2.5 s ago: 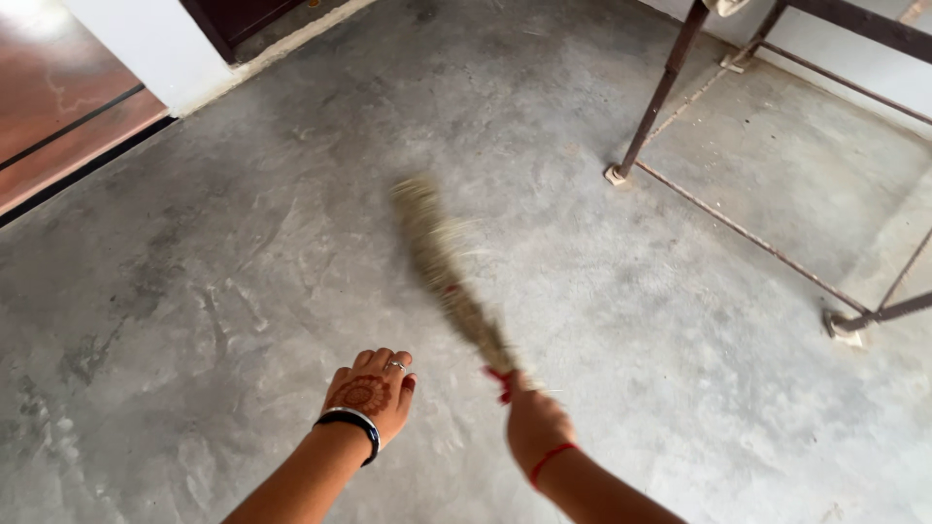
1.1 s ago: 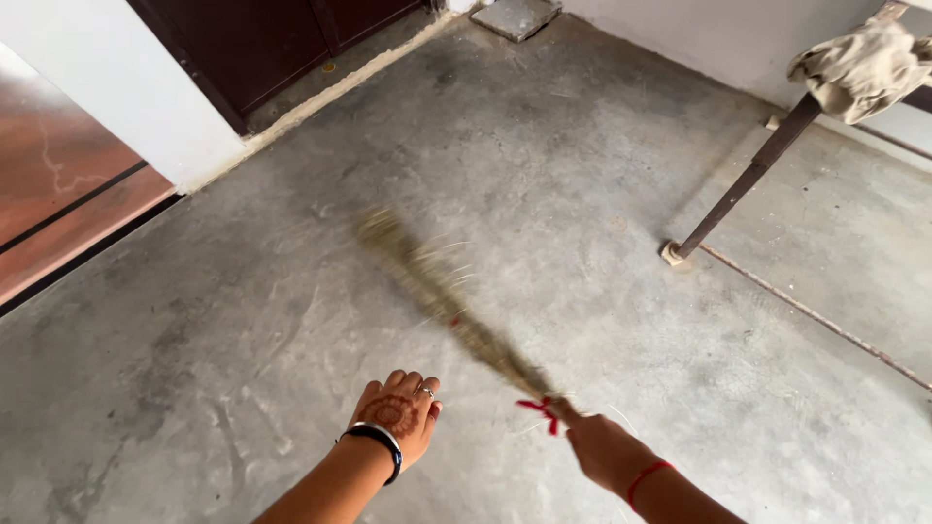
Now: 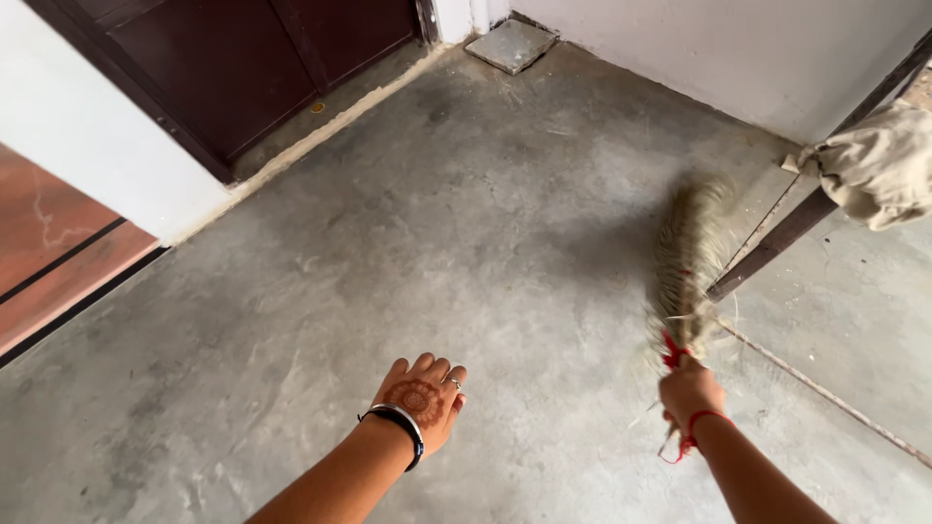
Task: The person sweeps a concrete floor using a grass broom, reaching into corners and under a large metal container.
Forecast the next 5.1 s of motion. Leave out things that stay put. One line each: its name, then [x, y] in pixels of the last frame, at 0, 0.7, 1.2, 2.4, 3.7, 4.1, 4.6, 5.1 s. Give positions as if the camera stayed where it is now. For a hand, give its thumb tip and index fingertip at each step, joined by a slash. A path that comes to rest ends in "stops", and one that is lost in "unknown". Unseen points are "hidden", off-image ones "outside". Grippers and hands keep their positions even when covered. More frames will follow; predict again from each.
grass broom with red ties: [687, 277] [425, 304] [623, 115] [707, 129] [677, 30] [586, 91] [507, 69] [512, 77]
left hand: [452, 402]/[448, 385] [487, 333]/[483, 315] [522, 227]/[518, 219] [534, 170]/[531, 166] [583, 113]/[579, 110] [544, 141]/[538, 136] [524, 138]/[519, 133] [485, 117]/[482, 114]
right hand: [677, 381]/[673, 372] [564, 365]/[535, 334] [690, 246]/[692, 217] [708, 202]/[709, 208] [714, 109]/[710, 102] [665, 156]/[647, 139] [611, 114]/[594, 103] [569, 131]/[562, 122]

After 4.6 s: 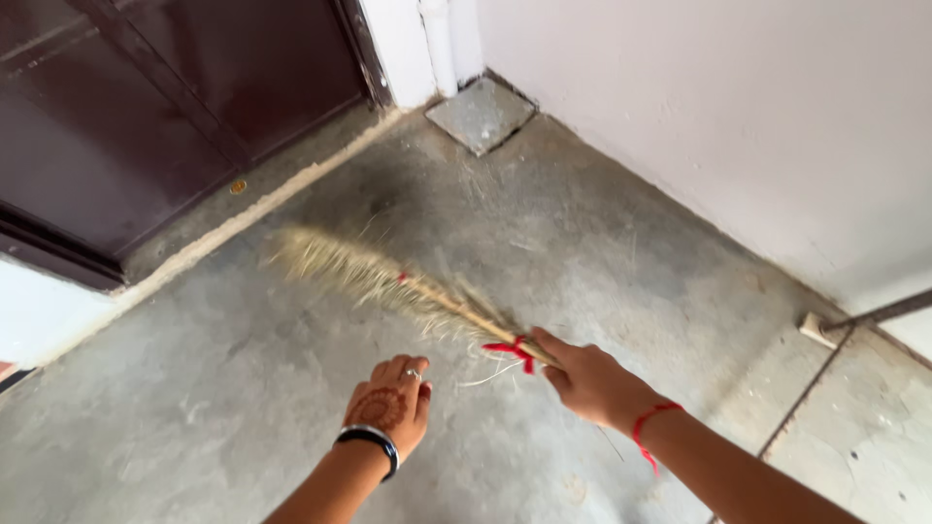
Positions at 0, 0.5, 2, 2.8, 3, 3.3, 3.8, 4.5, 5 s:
grass broom with red ties: [403, 279] [434, 246] [215, 371] [440, 329] [341, 435] outside [376, 289] [160, 367] outside
left hand: [422, 389]/[421, 367] [375, 337]/[376, 321] [290, 397]/[294, 379] [368, 469]/[370, 445] [339, 484]/[339, 466] [309, 492]/[309, 474] [250, 458]/[250, 430] outside outside
right hand: [551, 373]/[533, 334] [504, 343]/[500, 317] [395, 408]/[356, 387] [546, 456]/[557, 448] [505, 509]/[487, 487] outside [437, 406]/[450, 383] [246, 487]/[244, 439] outside

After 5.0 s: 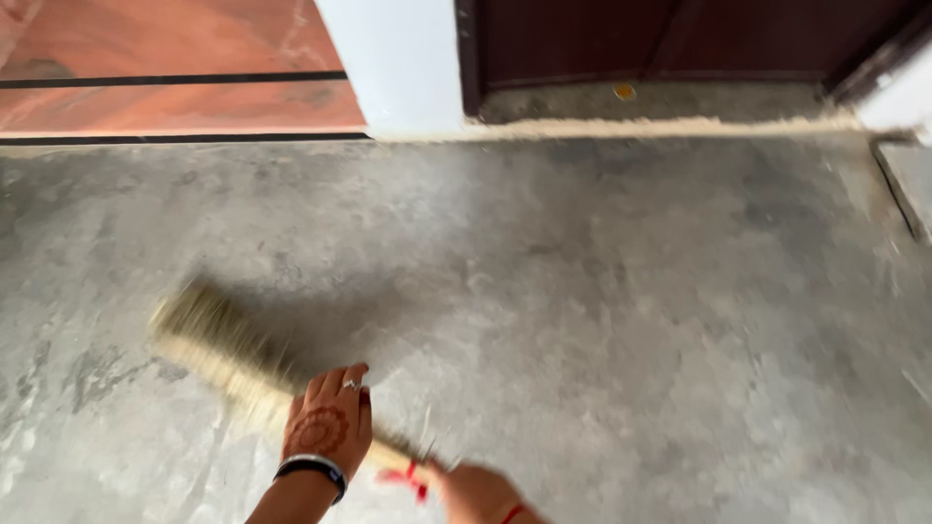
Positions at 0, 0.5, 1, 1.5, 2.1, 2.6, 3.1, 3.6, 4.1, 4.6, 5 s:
grass broom with red ties: [277, 396] [285, 294] [245, 272] [57, 444] [235, 205] [101, 401] [110, 224] [8, 318] outside outside outside
left hand: [363, 388]/[363, 367] [292, 384]/[290, 366] [196, 386]/[195, 369] [162, 398]/[153, 380] [181, 350]/[173, 344] [158, 350]/[152, 347] [61, 352]/[55, 347] outside outside outside outside
right hand: [442, 499]/[422, 467] [460, 410]/[441, 368] [364, 361]/[350, 335] [259, 441]/[231, 428] [340, 281]/[340, 267] [271, 382]/[264, 378] [258, 261]/[254, 246] [163, 341]/[152, 323] outside [31, 397]/[5, 400] [21, 287]/outside

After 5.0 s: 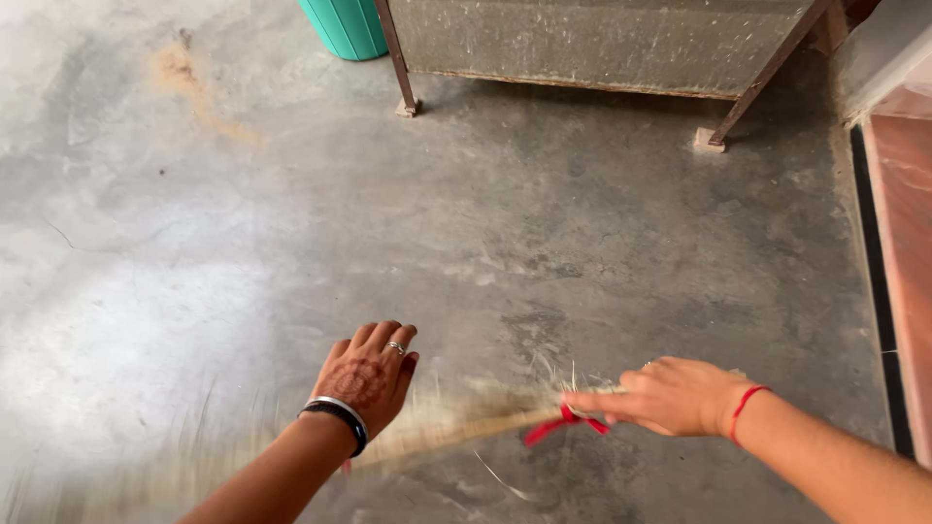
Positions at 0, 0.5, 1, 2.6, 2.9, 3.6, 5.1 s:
grass broom with red ties: [364, 458] [487, 484] [395, 201] [427, 238] [565, 218] outside [910, 4]
left hand: [413, 355]/[411, 333] [385, 372]/[383, 353] [369, 359]/[366, 344] [343, 311]/[344, 292] [468, 245]/[471, 225] [747, 199]/[742, 184] outside
right hand: [621, 422]/[562, 399] [708, 400]/[722, 378] [514, 263]/[535, 270] [664, 347]/[690, 350] unknown

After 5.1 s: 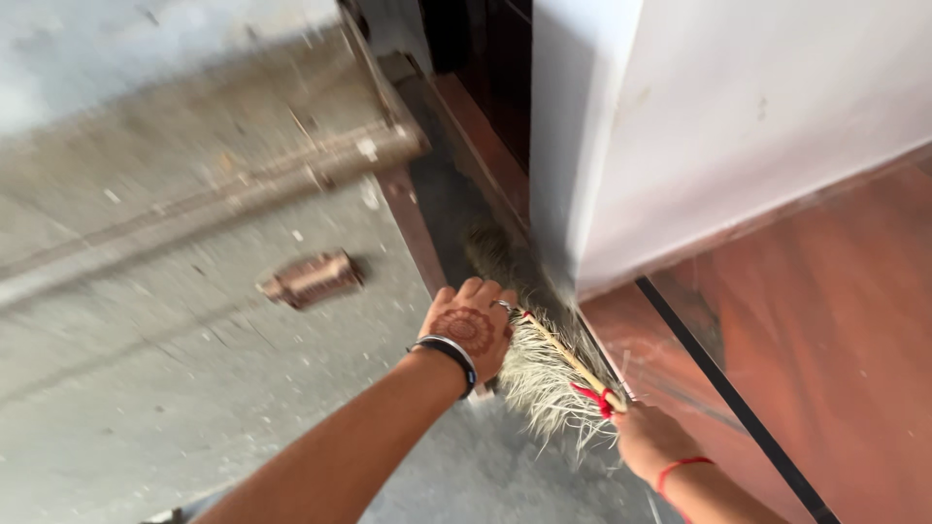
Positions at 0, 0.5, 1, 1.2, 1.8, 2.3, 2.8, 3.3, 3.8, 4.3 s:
grass broom with red ties: [526, 314] [530, 244] [550, 199] [508, 184] [503, 117] [463, 91] [464, 107] [467, 73] [429, 33] [440, 15]
left hand: [504, 333]/[508, 302] [497, 257]/[504, 233] [507, 146]/[511, 131] [472, 104]/[483, 76] [424, 39]/[437, 24] outside [403, 19]/[410, 10] [404, 1]/outside outside outside
right hand: [618, 417]/[630, 427] [589, 338]/[571, 307] [556, 224]/[559, 218] [547, 222]/[543, 223] [534, 162]/[533, 168] [508, 102]/[502, 105] [504, 121]/[500, 126] [494, 104]/[491, 101] [467, 66]/[462, 60] [482, 40]/[480, 41]

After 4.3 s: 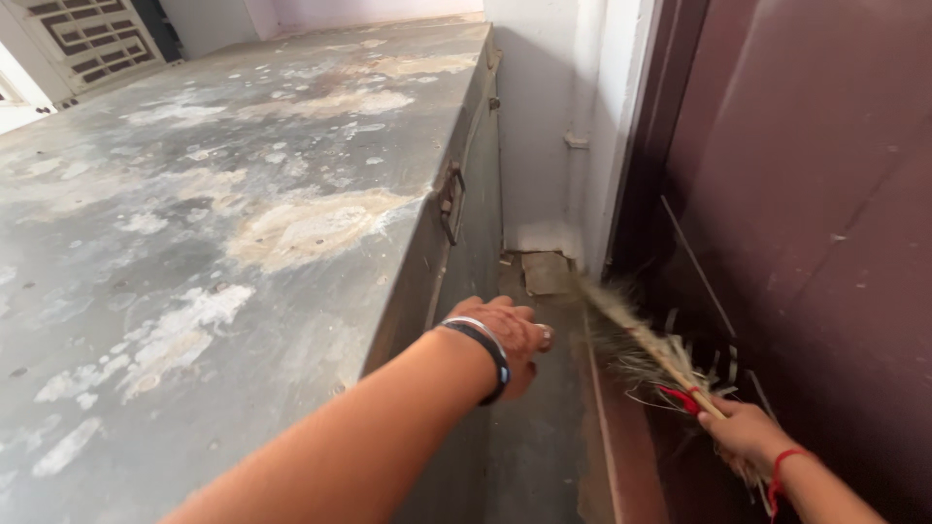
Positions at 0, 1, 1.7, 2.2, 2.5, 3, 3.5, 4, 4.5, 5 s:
grass broom with red ties: [641, 335] [577, 399] [637, 450] outside outside hidden outside hidden hidden hidden
left hand: [524, 375]/[539, 348] [529, 353]/[547, 325] outside outside outside unknown
right hand: [703, 420]/[698, 404] [646, 456]/[626, 438] outside/[714, 520] outside outside unknown

